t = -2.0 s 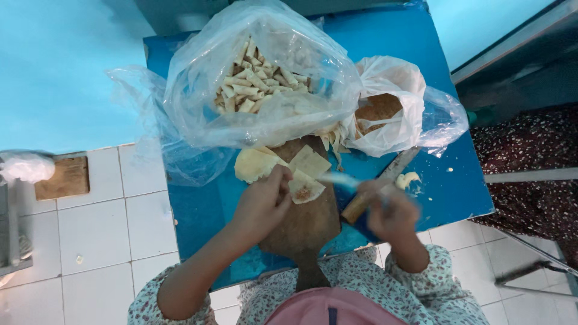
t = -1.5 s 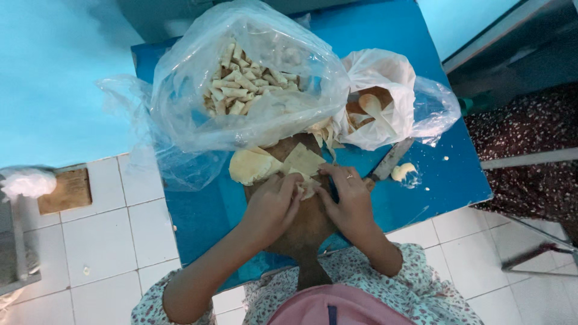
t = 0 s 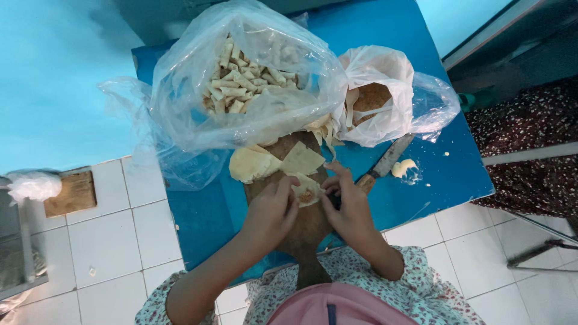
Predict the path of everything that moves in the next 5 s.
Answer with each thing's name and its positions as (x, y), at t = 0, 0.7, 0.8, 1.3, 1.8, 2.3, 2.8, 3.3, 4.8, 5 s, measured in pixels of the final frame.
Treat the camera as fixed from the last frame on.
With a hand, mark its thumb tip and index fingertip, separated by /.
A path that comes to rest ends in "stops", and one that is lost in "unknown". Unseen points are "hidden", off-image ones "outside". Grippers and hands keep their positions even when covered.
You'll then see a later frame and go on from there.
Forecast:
left hand: (295, 202)/(296, 185) (304, 201)/(300, 190) (303, 202)/(299, 189) (305, 205)/(305, 194) (301, 213)/(302, 199) (300, 202)/(300, 191) (299, 204)/(296, 193) (303, 206)/(306, 192) (297, 208)/(304, 196) (295, 206)/(303, 197)
right hand: (321, 196)/(328, 165) (313, 201)/(325, 179) (311, 202)/(324, 181) (312, 204)/(326, 184) (318, 207)/(319, 189) (313, 204)/(317, 188) (312, 204)/(316, 187) (315, 205)/(316, 188) (316, 200)/(312, 187) (315, 198)/(314, 184)

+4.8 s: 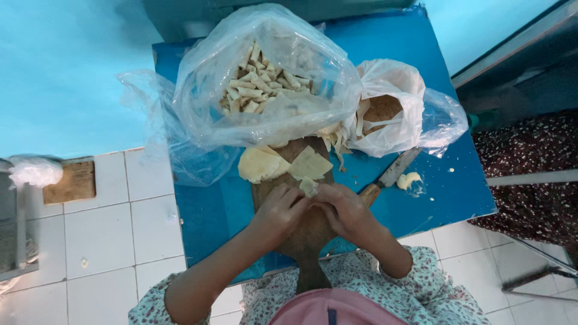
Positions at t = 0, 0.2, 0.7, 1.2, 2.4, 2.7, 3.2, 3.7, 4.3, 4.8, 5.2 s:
spring roll wrapper with filling: (308, 190) (309, 189) (308, 187) (309, 188) (309, 184) (309, 185) (313, 186) (309, 189) (327, 207) hidden hidden
left hand: (302, 212)/(309, 200) (300, 210)/(308, 201) (304, 203)/(308, 195) (305, 205)/(307, 197) (299, 197)/(303, 190) (307, 201)/(306, 190) (309, 201)/(310, 195) (300, 193)/(303, 177) (311, 220)/(323, 205) (290, 121)/(285, 94) (310, 181)/(300, 163)
right hand: (320, 205)/(318, 192) (320, 203)/(320, 189) (321, 198)/(316, 168) (320, 204)/(318, 191) (320, 198)/(316, 188) (315, 197)/(316, 184) (323, 197)/(324, 188) (324, 206)/(317, 191) (335, 205)/(345, 158) (368, 147)/(375, 112) (380, 115)/(388, 92)

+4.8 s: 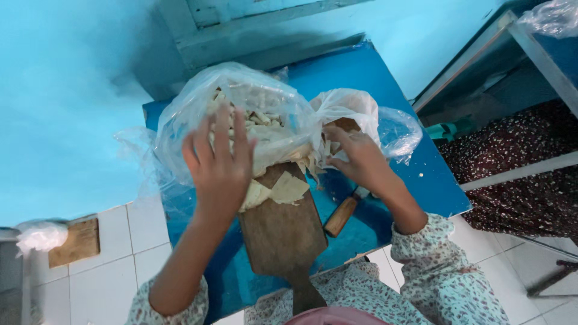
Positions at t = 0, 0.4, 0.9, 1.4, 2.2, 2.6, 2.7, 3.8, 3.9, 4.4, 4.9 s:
white plastic spoon: (328, 134) (328, 133) (329, 132) (340, 128) (339, 177) (312, 215) (304, 222) (329, 134) (333, 134) (339, 167) (298, 225)
spring roll wrapper with filling: (289, 189) (289, 189) (289, 189) (289, 189) (310, 200) (288, 223) (286, 224) (280, 226) stops
left hand: (250, 147)/(240, 125) (284, 199)/(273, 183) (278, 197)/(265, 186) (276, 193)/(272, 183) (301, 195)/(296, 186) (274, 226)/(270, 207) (269, 226)/(266, 205) (265, 237)/(260, 221) (264, 237)/(259, 222) (267, 239)/(262, 219) (267, 237)/(263, 216)
right hand: (329, 161)/(326, 131) (335, 133)/(336, 113) (337, 138)/(341, 114) (359, 123)/(374, 100) (369, 169)/(385, 146) (337, 204)/(346, 184) (331, 217)/(339, 202) (336, 137)/(338, 119) (343, 133)/(351, 117) (367, 161)/(383, 144) (330, 237)/(327, 236)

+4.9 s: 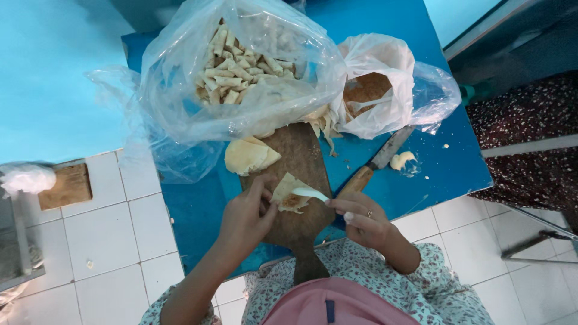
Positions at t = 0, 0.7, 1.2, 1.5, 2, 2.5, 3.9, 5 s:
white plastic spoon: (311, 193) (353, 93) stops
spring roll wrapper with filling: (292, 193) (291, 194) (290, 192) (291, 191) (284, 189) (283, 188) (282, 185) (283, 180)
left hand: (276, 204)/(273, 181) (277, 204)/(276, 181) (283, 204)/(284, 185) (283, 205)/(284, 191) (280, 207)/(282, 198) (277, 207)/(283, 193) (277, 207)/(281, 197) (276, 201)/(281, 189)
right hand: (346, 209)/(349, 212) (398, 134)/(415, 117) (301, 198)/(304, 173) (299, 200)/(314, 166) (294, 201)/(307, 188) (291, 206)/(295, 193) (293, 198)/(287, 176) (293, 192)/(293, 177)

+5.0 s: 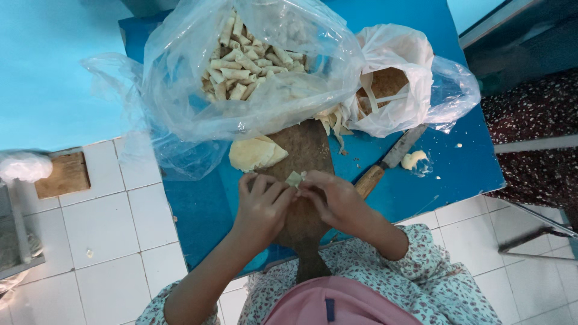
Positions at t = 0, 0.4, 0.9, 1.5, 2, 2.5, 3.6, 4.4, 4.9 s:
spring roll wrapper with filling: (294, 181) (296, 182) (294, 184) (297, 181) (285, 175) (308, 214) hidden hidden hidden
stack of pale yellow wrappers: (256, 153) (256, 153) (256, 153) (256, 153) (256, 153) (256, 153) (270, 155) (257, 162) (260, 156)
left hand: (287, 203)/(293, 191) (285, 196)/(294, 185) (284, 190)/(288, 185) (287, 190)/(289, 185) (270, 186)/(270, 168) (291, 220)/(302, 204) (264, 166)/(263, 154) (279, 218)/(285, 201) (259, 170)/(238, 143)
right hand: (305, 194)/(306, 179) (307, 189)/(309, 161) (301, 195)/(301, 183) (310, 199)/(306, 189) (302, 187)/(287, 161) (315, 208)/(317, 156) (332, 218)/(330, 177) (313, 205)/(333, 166) (329, 205)/(327, 194)

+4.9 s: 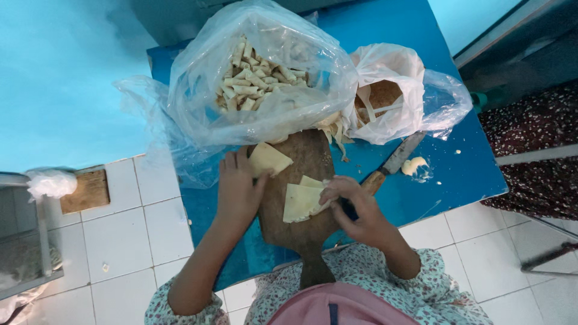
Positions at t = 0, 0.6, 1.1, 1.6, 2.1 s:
stack of pale yellow wrappers: (268, 160) (249, 170) (248, 157) stops
left hand: (267, 173)/(248, 149) (242, 174)/(232, 166) (265, 177)/(254, 166) (306, 220)/(295, 195) (293, 186)/(291, 178)
right hand: (332, 204)/(329, 192) (308, 224)/(308, 195) (310, 212)/(303, 193) (312, 196)/(318, 165) (316, 193)/(325, 153)

